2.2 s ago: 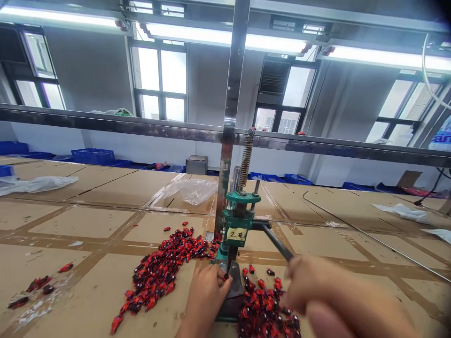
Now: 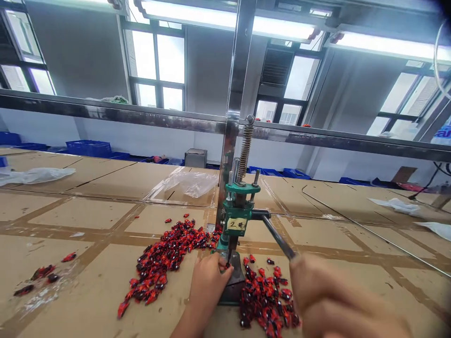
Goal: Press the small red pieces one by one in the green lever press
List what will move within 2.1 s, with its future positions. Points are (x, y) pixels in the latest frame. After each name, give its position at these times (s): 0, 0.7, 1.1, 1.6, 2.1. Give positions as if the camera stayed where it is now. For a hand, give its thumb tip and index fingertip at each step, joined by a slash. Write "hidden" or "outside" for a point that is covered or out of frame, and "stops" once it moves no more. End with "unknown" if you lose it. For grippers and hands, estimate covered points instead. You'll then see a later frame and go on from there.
metal press lever with red grip: (285, 248) (301, 201) stops
small red and black piece: hidden (183, 261) (217, 261) (228, 266) (228, 265)
left hand: (229, 269)/(227, 270) (186, 266)/(187, 267) (228, 265)/(225, 259) (231, 268)/(230, 269) (229, 266)/(231, 266)
right hand: (316, 258)/(315, 298) (318, 145)/(317, 189) (317, 147)/(317, 191) (316, 153)/(318, 195) (321, 151)/(321, 194)

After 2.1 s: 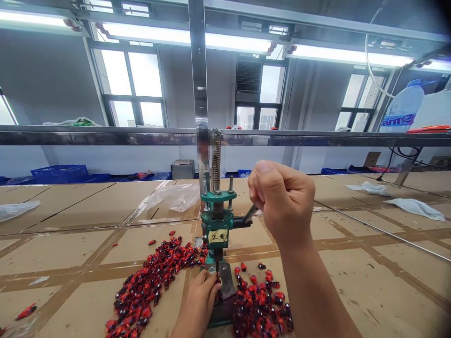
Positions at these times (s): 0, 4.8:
left hand: (218, 282)/(221, 281) (183, 313)/(184, 302)

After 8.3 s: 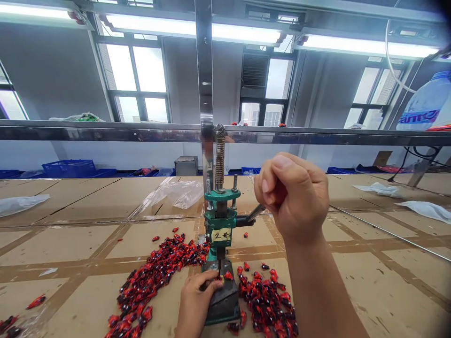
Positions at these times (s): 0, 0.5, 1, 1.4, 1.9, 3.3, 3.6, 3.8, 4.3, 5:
metal press lever with red grip: (259, 209) (258, 254) (246, 252) (254, 195) (261, 199) hidden (269, 250) (264, 208) (258, 201) (265, 205)
small red and black piece: (213, 281) (214, 280) (216, 277) (227, 276) (227, 276) (227, 276) (227, 276) (227, 276) (227, 276) hidden
small red and black piece: hidden hidden hidden hidden (184, 274) (213, 279) (213, 279) (213, 281) (184, 308) hidden
left hand: (219, 280)/(217, 275) (220, 283)/(217, 280) (217, 282)/(218, 281) (191, 272)/(187, 275) (192, 274)/(192, 273) (221, 283)/(217, 276) (216, 283)/(217, 276) (213, 287)/(216, 280) (181, 315)/(192, 297) (235, 286)/(239, 276)
right hand: (275, 158)/(271, 196) (253, 288)/(264, 318) (252, 232)/(261, 272) (251, 136)/(250, 162) (259, 141)/(257, 173) unknown

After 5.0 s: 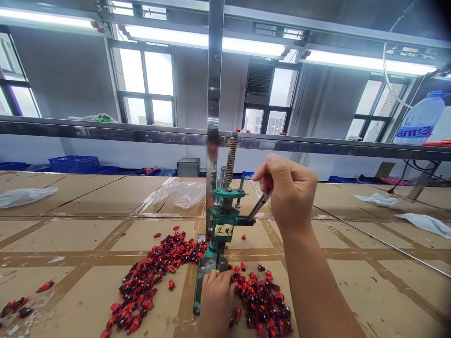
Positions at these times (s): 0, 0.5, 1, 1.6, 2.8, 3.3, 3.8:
metal press lever with red grip: (262, 200) (260, 189) (255, 191) (254, 192) (259, 194) (256, 197) (247, 253)
small red and black piece: (171, 284) hidden hidden (193, 280) (211, 273) (209, 273) hidden
left hand: (232, 282)/(237, 272) (174, 277)/(175, 271) unknown
right hand: (271, 154)/(255, 180) (253, 147)/(250, 167) (249, 149)/(251, 166) (256, 147)/(254, 165) (260, 144)/(257, 163) (268, 160)/(264, 182) (259, 274)/(245, 272)

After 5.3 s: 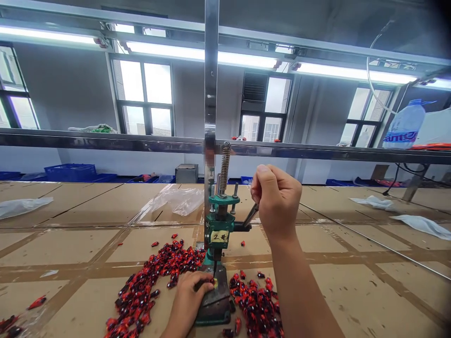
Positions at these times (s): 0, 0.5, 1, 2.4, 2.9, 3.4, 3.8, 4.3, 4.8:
metal press lever with red grip: (254, 209) (251, 215) (245, 266) (252, 197) (249, 211) (252, 253) (249, 202) stops
small red and black piece: hidden hidden hidden hidden hidden hidden hidden (181, 274) (192, 271)
left hand: (212, 283)/(213, 280) (213, 283)/(214, 280) (212, 285)/(213, 282) (212, 285)/(213, 277) (212, 285)/(210, 266) (210, 283)/(208, 271) (203, 282)/(194, 293) (182, 277)/(182, 271) (194, 273)/(193, 267)
right hand: (261, 168)/(257, 195) (262, 187)/(256, 214) (233, 286)/(240, 305) (256, 150)/(257, 172) (267, 185)/(267, 214) (248, 297)/(237, 305) (249, 154)/(248, 179) (251, 156)/(249, 180) (254, 156)/(251, 180)

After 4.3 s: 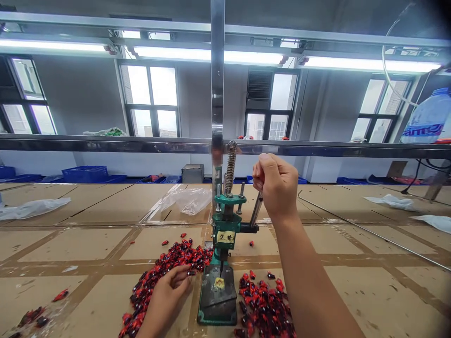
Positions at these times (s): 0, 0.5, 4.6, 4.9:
metal press lever with red grip: (259, 201) (258, 201) (271, 257) (272, 207)
small red and black piece: (191, 272) (201, 269) hidden hidden
left hand: (192, 276)/(192, 269) (204, 272)/(203, 265) (225, 292)/(226, 289) (236, 299)/(238, 292)
right hand: (262, 154)/(260, 179) (264, 154)/(261, 178) (285, 254)/(302, 303) (262, 159)/(275, 196)

